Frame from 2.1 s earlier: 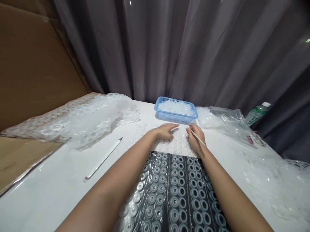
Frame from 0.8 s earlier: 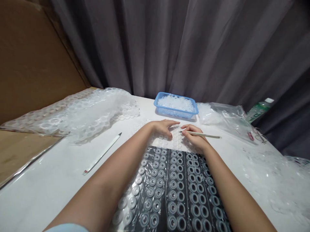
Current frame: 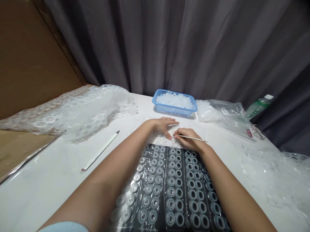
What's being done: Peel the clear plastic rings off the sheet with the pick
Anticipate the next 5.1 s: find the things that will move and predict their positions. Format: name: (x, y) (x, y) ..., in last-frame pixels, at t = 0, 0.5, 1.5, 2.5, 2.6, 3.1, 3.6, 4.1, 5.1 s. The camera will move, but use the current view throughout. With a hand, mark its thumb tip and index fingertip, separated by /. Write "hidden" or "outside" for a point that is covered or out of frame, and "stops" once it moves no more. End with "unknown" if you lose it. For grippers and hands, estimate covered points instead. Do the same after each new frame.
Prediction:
thin white pick tool: (191, 138) (190, 138) (194, 140) (198, 149) (197, 148) (190, 158) (199, 156) (197, 159) (200, 163)
left hand: (171, 141)/(179, 123) (171, 141)/(179, 123) (170, 143)/(179, 123) (179, 127)/(178, 120) (178, 125)/(177, 120) (172, 166)/(172, 156) (170, 165)/(173, 157) (171, 167)/(175, 157) (171, 171)/(171, 169)
right hand: (176, 137)/(175, 140) (174, 139)/(178, 141) (177, 142)/(180, 146) (179, 149)/(179, 150) (178, 149)/(179, 151) (175, 148)/(174, 151) (178, 156)/(180, 160) (176, 156)/(178, 160) (178, 164)/(179, 165)

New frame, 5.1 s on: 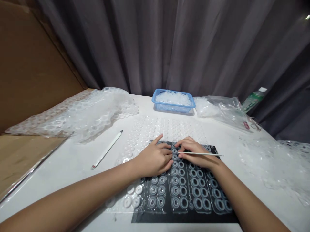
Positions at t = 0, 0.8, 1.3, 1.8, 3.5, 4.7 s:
thin white pick tool: (199, 153) (204, 162) (202, 166) (209, 169) (208, 174) (207, 192)
left hand: (173, 162)/(174, 161) (174, 162)/(172, 161) (175, 165)/(169, 165) unknown
right hand: (179, 156)/(180, 157) (180, 163)/(182, 165) (179, 163)/(181, 165) (183, 163)/(186, 164) (182, 177)/(185, 180) (181, 193)/(184, 193)

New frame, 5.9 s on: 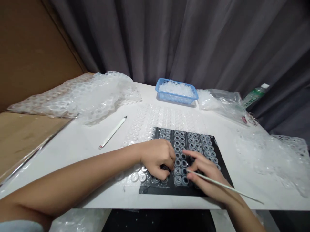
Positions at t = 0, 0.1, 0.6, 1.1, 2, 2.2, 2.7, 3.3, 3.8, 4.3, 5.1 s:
thin white pick tool: (221, 185) (217, 187) (209, 185) (211, 200) (212, 193) (222, 188) (217, 200) (212, 205) (226, 193) (203, 192) (209, 195)
left hand: (168, 174)/(172, 177) (169, 177)/(171, 179) (167, 182)/(173, 186) (171, 179)/(170, 182) (178, 170)/(175, 175) (176, 172)/(174, 177) (178, 193)/(177, 186) (178, 184)/(180, 188) (178, 185)/(178, 191) (163, 201)/(168, 193) (163, 201)/(165, 197)
right hand: (189, 171)/(192, 173) (185, 180)/(188, 182) (183, 179)/(185, 181) (188, 172)/(188, 176) (188, 176)/(187, 181) (204, 164)/(201, 167) (187, 191)/(189, 196) (185, 194)/(186, 194) (210, 167)/(207, 168) (171, 189)/(171, 194) (184, 169)/(183, 171)

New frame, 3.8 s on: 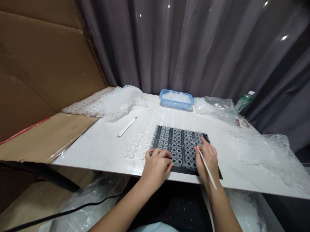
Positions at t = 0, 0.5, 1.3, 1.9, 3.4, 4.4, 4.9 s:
thin white pick tool: (206, 167) (189, 166) (192, 166) (185, 165) (184, 157) (184, 148) (181, 154)
left hand: (172, 164)/(173, 168) (160, 169)/(164, 166) (161, 170)/(162, 170) (159, 171)/(161, 170) (160, 169)/(162, 170) (167, 159)/(165, 146) (165, 158)/(164, 147)
right hand: (196, 149)/(194, 151) (166, 163)/(167, 166) (176, 149)/(176, 151) (166, 160)/(167, 161) (167, 153)/(169, 154) (167, 147)/(167, 148) (168, 144)/(168, 147)

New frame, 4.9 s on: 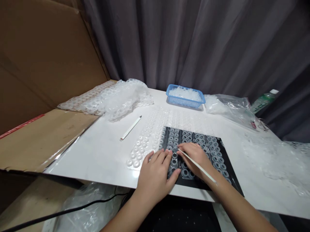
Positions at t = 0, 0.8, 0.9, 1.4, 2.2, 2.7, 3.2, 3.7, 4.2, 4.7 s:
thin white pick tool: (196, 164) (198, 152) (198, 152) (195, 159) (200, 142) (197, 143) (199, 143) (196, 147) (200, 124) (196, 132)
right hand: (180, 151)/(179, 153) (179, 147)/(180, 151) (179, 148)/(179, 151) (177, 149)/(177, 151) (180, 141)/(181, 145) (179, 142)/(180, 145) (179, 142)/(180, 145) (184, 135)/(182, 138) (181, 130)/(184, 133) (179, 134)/(181, 137)

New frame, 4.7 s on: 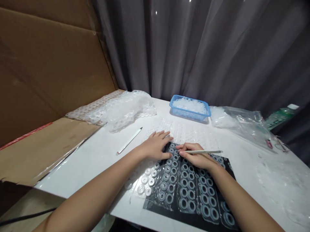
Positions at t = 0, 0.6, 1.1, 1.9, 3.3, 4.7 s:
thin white pick tool: (200, 152) (196, 158) (204, 146) (200, 149) (197, 147) (196, 142)
left hand: (170, 156)/(173, 139) (177, 158)/(174, 133) (178, 159)/(178, 140) (179, 158)/(179, 142) (178, 158)/(177, 142) (180, 154)/(177, 140)
right hand: (181, 153)/(183, 156) (179, 155)/(179, 159) (185, 143)/(186, 147) (181, 148)/(180, 150) (188, 137)/(188, 140) (187, 132)/(186, 135)

